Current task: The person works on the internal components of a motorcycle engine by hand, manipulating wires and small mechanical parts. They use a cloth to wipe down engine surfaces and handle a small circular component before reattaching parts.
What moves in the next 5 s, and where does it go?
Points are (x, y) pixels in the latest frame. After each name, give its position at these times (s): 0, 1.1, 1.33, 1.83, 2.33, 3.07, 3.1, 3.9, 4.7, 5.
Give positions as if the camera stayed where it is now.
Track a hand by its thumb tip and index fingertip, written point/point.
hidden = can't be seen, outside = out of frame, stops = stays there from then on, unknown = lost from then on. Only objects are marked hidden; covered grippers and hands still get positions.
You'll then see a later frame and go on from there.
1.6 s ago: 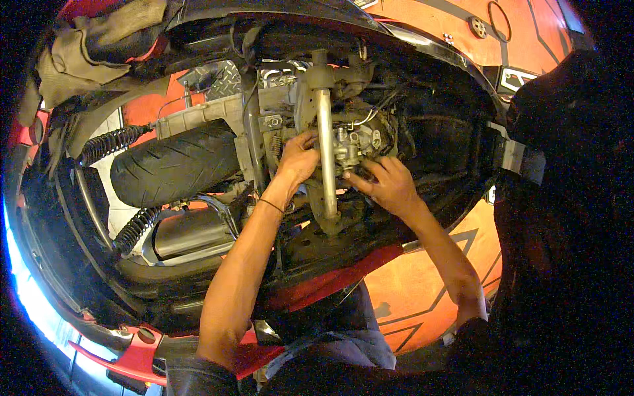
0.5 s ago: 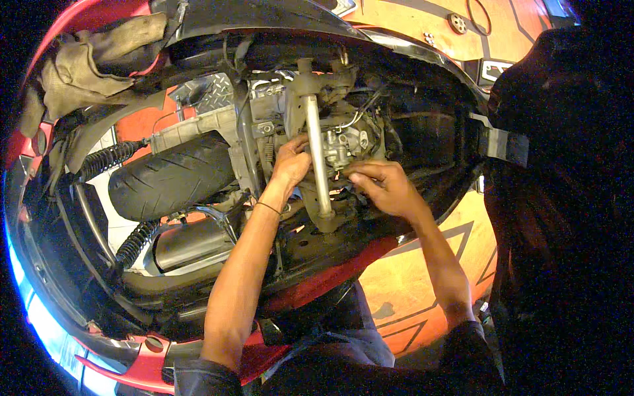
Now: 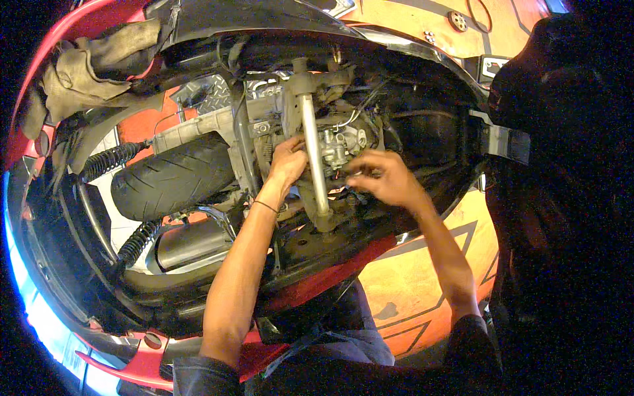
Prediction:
left hand: (315, 150)/(314, 141) (312, 154)/(315, 140) (312, 153)/(315, 141) (314, 155)/(316, 139) (312, 153)/(310, 140) (310, 159)/(311, 141) (311, 158)/(312, 140) (303, 166)/(297, 145) (303, 227)/(292, 206) (146, 230)/(131, 205)
right hand: (353, 183)/(351, 167) (366, 188)/(347, 176) (372, 200)/(353, 188) (344, 194)/(346, 171) (346, 185)/(347, 170) (372, 152)/(362, 140) (373, 152)/(362, 140) (334, 157)/(322, 133) (340, 165)/(327, 143) (353, 128)/(351, 117)

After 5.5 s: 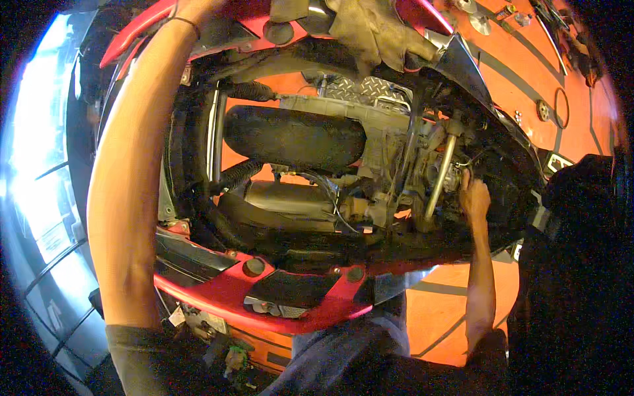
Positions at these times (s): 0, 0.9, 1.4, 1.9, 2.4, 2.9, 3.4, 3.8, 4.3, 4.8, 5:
right hand: (464, 171)/(465, 187) (474, 169)/(460, 176) (459, 170)/(448, 184) (454, 175)/(458, 182) (472, 170)/(462, 173) (465, 167)/(456, 180) (452, 167)/(457, 174) (462, 169)/(464, 178) (454, 170)/(455, 168) (456, 179)/(463, 174) (464, 168)/(458, 178)

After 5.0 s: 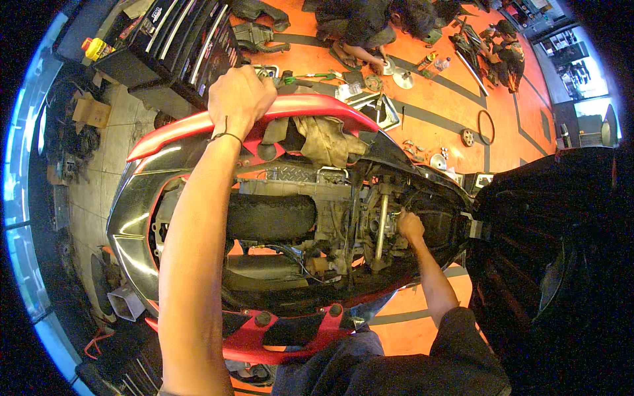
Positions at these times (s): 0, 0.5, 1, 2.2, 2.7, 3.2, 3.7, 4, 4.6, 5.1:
right hand: (403, 212)/(401, 221) (403, 222)/(407, 229) (394, 221)/(402, 221) (390, 213)/(391, 225) (401, 211)/(396, 223) (396, 221)/(397, 230) (391, 222)/(397, 227) (405, 211)/(395, 222) (395, 213)/(383, 221) (396, 228)/(400, 217)

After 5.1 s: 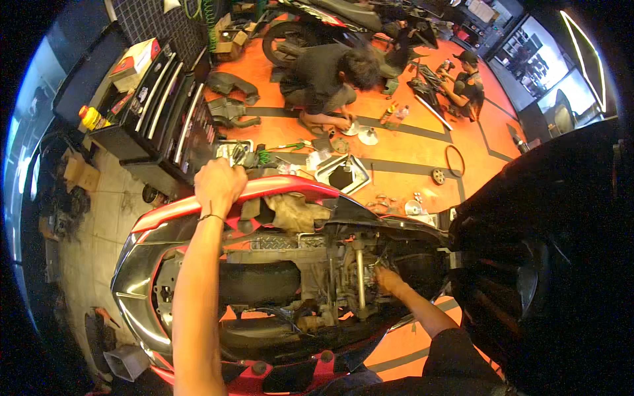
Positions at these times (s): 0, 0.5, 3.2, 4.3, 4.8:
right hand: (373, 278)/(374, 267) (370, 271)/(374, 271) (390, 271)/(388, 268) (390, 272)/(398, 266) (385, 273)/(398, 273)

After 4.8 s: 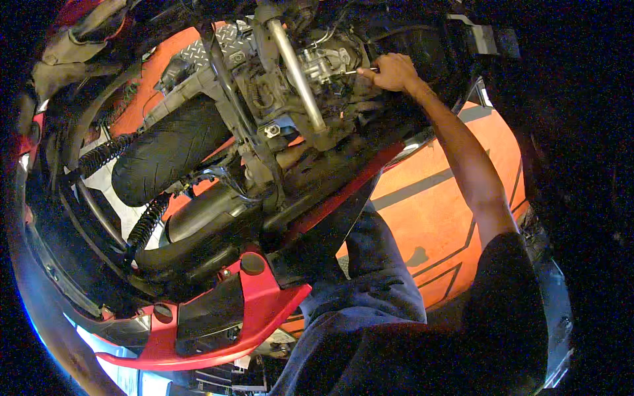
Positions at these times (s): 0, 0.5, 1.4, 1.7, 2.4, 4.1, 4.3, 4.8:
metal-shaft screwdriver: (367, 69) (380, 69) (362, 78) (360, 75) (353, 76) (378, 81) (366, 46) (340, 38)
right hand: (358, 74)/(383, 73) (372, 72)/(395, 72) (398, 85)/(400, 82) (402, 80)/(407, 80) (395, 86)/(398, 81) (382, 85)/(380, 78) (373, 50)/(369, 41) (355, 32)/(352, 31)

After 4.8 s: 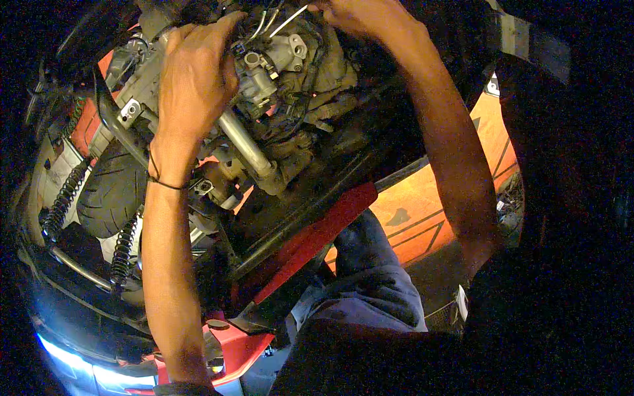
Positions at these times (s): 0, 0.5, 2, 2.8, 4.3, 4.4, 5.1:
metal-shaft screwdriver: (300, 12) (301, 9) outside (330, 4) (342, 27) (344, 27) (337, 31)
left hand: (221, 52)/(240, 16) (225, 48)/(242, 15) (330, 20)/(315, 5) (324, 10)/(318, 9) (329, 43)/(324, 38) (333, 44)/(329, 42) (331, 55)/(331, 49)
right hand: (326, 2)/outside (325, 0)/outside outside (330, 5)/outside (336, 26)/(353, 23) (338, 28)/(356, 25) (338, 36)/(354, 37)

